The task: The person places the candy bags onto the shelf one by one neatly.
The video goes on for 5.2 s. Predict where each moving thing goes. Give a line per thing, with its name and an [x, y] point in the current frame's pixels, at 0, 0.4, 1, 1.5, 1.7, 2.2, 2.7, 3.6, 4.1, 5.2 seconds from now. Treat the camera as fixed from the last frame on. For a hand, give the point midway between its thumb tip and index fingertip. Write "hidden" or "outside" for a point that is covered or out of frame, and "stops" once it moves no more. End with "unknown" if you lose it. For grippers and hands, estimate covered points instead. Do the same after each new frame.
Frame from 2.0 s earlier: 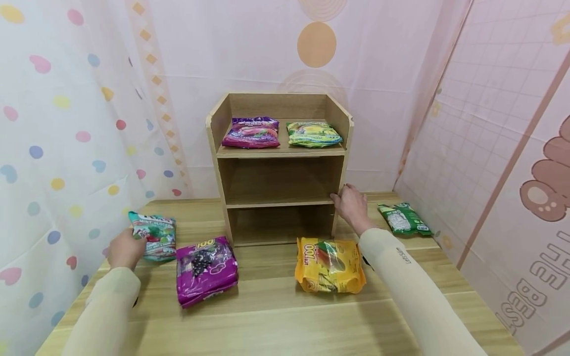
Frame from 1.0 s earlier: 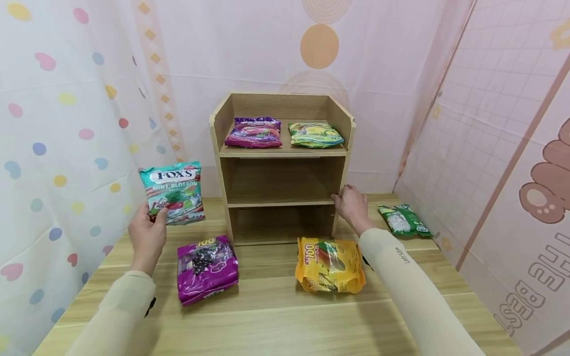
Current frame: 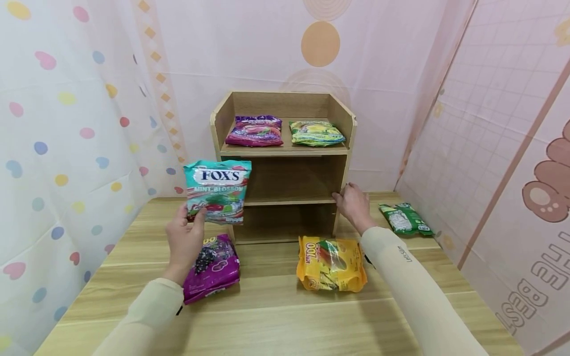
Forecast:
teal Fox's mint candy bag: [216, 192] [240, 197] [252, 192] [252, 194] [252, 194] [255, 186] [256, 182] stops
left hand: [191, 203] [213, 204] [227, 194] [230, 201] [242, 212] [249, 206] [253, 211] [215, 185] [215, 196] [216, 199]

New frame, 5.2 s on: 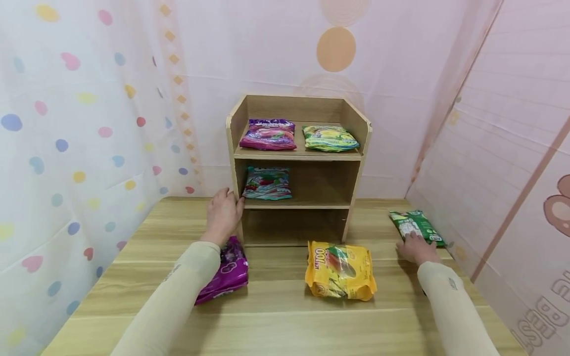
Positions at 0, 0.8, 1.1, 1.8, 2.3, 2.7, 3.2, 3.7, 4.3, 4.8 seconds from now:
green Fox's candy bag: [417, 228] [414, 235] [408, 239] [405, 225] [408, 241] [404, 245] [406, 244] [403, 243] [398, 224] [391, 202]
right hand: [389, 237] [380, 251] [376, 246] [394, 223] [394, 214] [406, 229] [400, 252] [399, 247] [396, 225] [386, 207]

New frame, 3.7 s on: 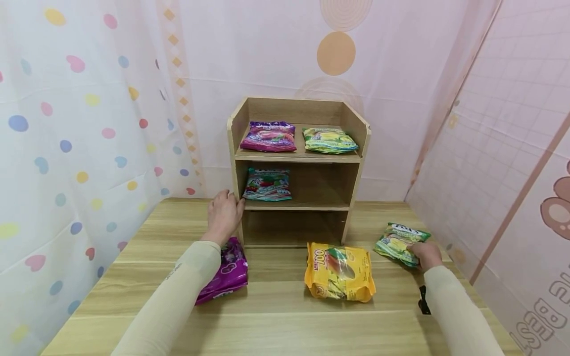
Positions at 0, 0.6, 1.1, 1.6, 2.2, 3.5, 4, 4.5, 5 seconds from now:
green Fox's candy bag: [402, 244] [398, 226] [390, 203] [389, 194] [353, 198] [321, 196] [322, 187] stops
right hand: [398, 249] [395, 226] [385, 209] [382, 204] [351, 208] [304, 209] [305, 205] [308, 209] [314, 227]

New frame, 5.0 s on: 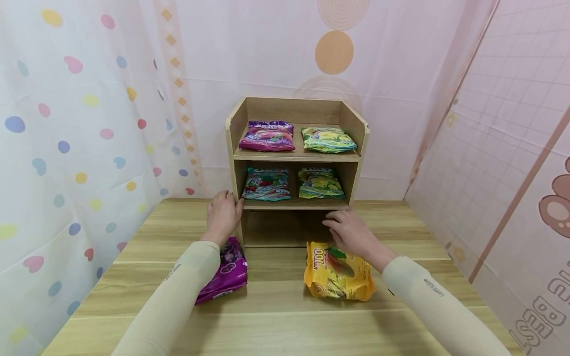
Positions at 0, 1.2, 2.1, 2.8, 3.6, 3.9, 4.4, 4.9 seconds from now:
yellow mango candy bag: [338, 272] [328, 271] [306, 249] [315, 233] [317, 228] [317, 228] [316, 226] [316, 223]
right hand: [313, 226] [329, 263] [310, 244] [318, 234] [303, 238] [297, 248] [301, 250] [304, 248]

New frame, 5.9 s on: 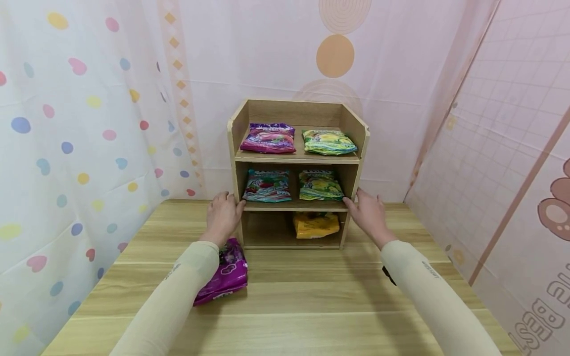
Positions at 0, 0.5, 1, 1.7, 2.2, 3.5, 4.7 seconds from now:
purple blackcurrant candy bag: [224, 272] [224, 272] [224, 272] [219, 269] [226, 274] [272, 240] [269, 228]
left hand: [228, 201] [210, 213] [178, 259] [193, 264] [204, 262] [261, 254] [261, 256]
right hand: [335, 194] [335, 202] stops

